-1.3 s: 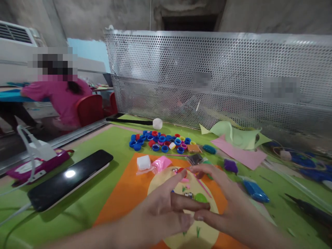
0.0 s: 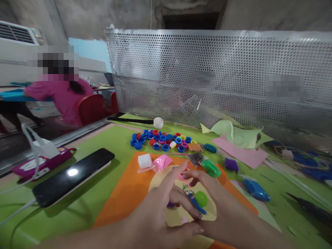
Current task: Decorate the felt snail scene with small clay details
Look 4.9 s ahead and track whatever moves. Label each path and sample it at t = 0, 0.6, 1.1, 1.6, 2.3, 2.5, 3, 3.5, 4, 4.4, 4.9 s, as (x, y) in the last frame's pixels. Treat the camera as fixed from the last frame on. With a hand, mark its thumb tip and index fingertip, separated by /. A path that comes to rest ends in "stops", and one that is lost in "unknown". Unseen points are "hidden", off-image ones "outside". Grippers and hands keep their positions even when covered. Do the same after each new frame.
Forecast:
tiny green clay stem: hidden (188, 197) (188, 194) (186, 183) hidden hidden hidden hidden hidden (181, 216) (175, 218)
left hand: (202, 230)/(187, 164) (189, 191)/(179, 158) (188, 190)/(186, 176) (184, 181)/(180, 155) (178, 174)/(177, 161) (177, 175)/(177, 161) (179, 173)/(176, 160) (184, 182)/(188, 169) (185, 207)/(193, 190) (173, 217)/(180, 200) (169, 217)/(177, 205)
right hand: (195, 224)/(186, 177) (187, 222)/(182, 193) (189, 208)/(189, 207) (198, 177)/(195, 186) (203, 172)/(198, 171) (204, 171)/(198, 171) (204, 171)/(198, 171) (203, 170)/(198, 172) stops

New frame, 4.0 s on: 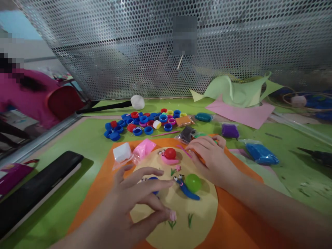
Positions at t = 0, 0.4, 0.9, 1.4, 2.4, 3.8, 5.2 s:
tiny green clay stem: hidden (163, 218) (156, 221) hidden hidden hidden hidden
left hand: (166, 208)/(174, 184) (154, 219)/(160, 199) (150, 218)/(158, 205) (136, 238)/(158, 216) (125, 247)/(146, 207) (130, 210)/(152, 198) (140, 217)/(162, 195)
right hand: (192, 151)/(187, 152) (191, 152)/(187, 154) (192, 152)/(187, 154) (191, 152)/(187, 155) (177, 236)/(151, 230) (176, 213)/(157, 209) (187, 185)/(171, 175)

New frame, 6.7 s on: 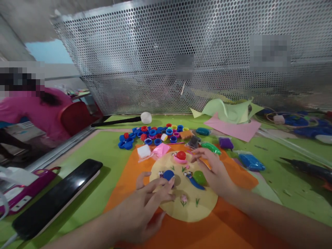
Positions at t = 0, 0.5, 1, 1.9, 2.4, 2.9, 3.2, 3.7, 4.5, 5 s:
green clay in a clear plastic bag: (211, 148) (209, 148) (207, 144) (186, 179) (183, 184) (181, 184) stops
left hand: (155, 209)/(173, 183) (153, 210)/(175, 196) (154, 200)/(168, 188) (167, 178)/(171, 175) (171, 180)/(142, 145) (170, 176)/(145, 141) (169, 176)/(140, 144) (166, 176)/(160, 151) (168, 180)/(170, 176) (166, 181)/(172, 170)
right hand: (198, 158)/(194, 154) (206, 151)/(206, 141) (211, 148)/(210, 137) (198, 181)/(187, 178) (197, 184)/(185, 182) (195, 186)/(184, 184) (194, 187)/(181, 184) (192, 187)/(180, 183) (193, 184)/(182, 181) (192, 187)/(181, 184)

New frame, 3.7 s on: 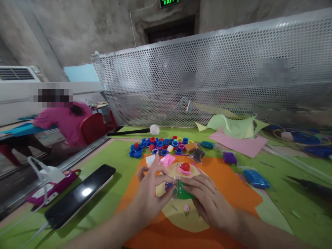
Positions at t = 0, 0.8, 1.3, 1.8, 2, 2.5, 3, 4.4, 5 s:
green clay in a clear plastic bag: (183, 190) (184, 189) (182, 190) (181, 188) (181, 190) (183, 191) (178, 188) (179, 190) (194, 174)
left hand: (172, 183)/(168, 160) (174, 187)/(175, 184) (172, 188)/(177, 178) (171, 189)/(177, 175) (171, 190)/(174, 170) (176, 192)/(178, 174) (173, 186)/(160, 156) (173, 185)/(169, 155) (166, 172)/(163, 157)
right hand: (195, 196)/(184, 191) (196, 194)/(186, 189) (195, 197)/(185, 192) (194, 198)/(184, 193) (194, 198)/(184, 192) (197, 200)/(187, 192) (196, 200)/(187, 192) (196, 200)/(187, 195) (201, 180)/(198, 172)

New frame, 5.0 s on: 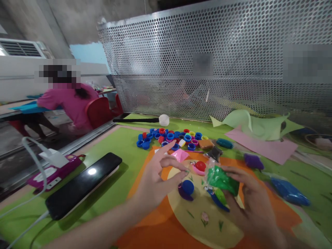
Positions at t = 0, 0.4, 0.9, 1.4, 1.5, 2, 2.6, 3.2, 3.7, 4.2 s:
green clay in a clear plastic bag: (222, 179) (228, 159) (225, 161) (236, 168) stops
small pinch of green clay: (188, 171) (187, 174) (183, 165) (198, 187) (203, 198) (206, 202) (206, 206) (206, 209) (209, 207) (209, 215)
left hand: (185, 173)/(181, 153) (188, 173)/(189, 159) (181, 163)/(183, 173) (198, 186)/(202, 194) (203, 198)/(210, 205) (208, 221)/(219, 217) outside/(236, 239) (208, 212)/(214, 224) (214, 224)/(222, 225) (217, 226)/(217, 222)
right hand: (226, 186)/(226, 177) (228, 164)/(234, 155) (228, 166)/(228, 156) (211, 200)/(208, 180) (208, 206)/(207, 190) (208, 207)/(206, 204) (203, 219)/(219, 224) (205, 207)/(215, 211) (206, 207)/(209, 204) (211, 212)/(202, 211)

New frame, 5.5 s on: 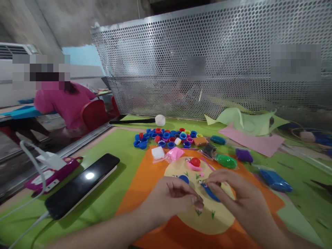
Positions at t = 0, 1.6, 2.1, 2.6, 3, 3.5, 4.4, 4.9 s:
left hand: (204, 200)/(200, 201) (200, 203)/(197, 190) (201, 203)/(197, 189) (202, 204)/(198, 188) (203, 209)/(199, 187) (202, 207)/(210, 179) (210, 233)/(214, 177) (202, 219)/(206, 171)

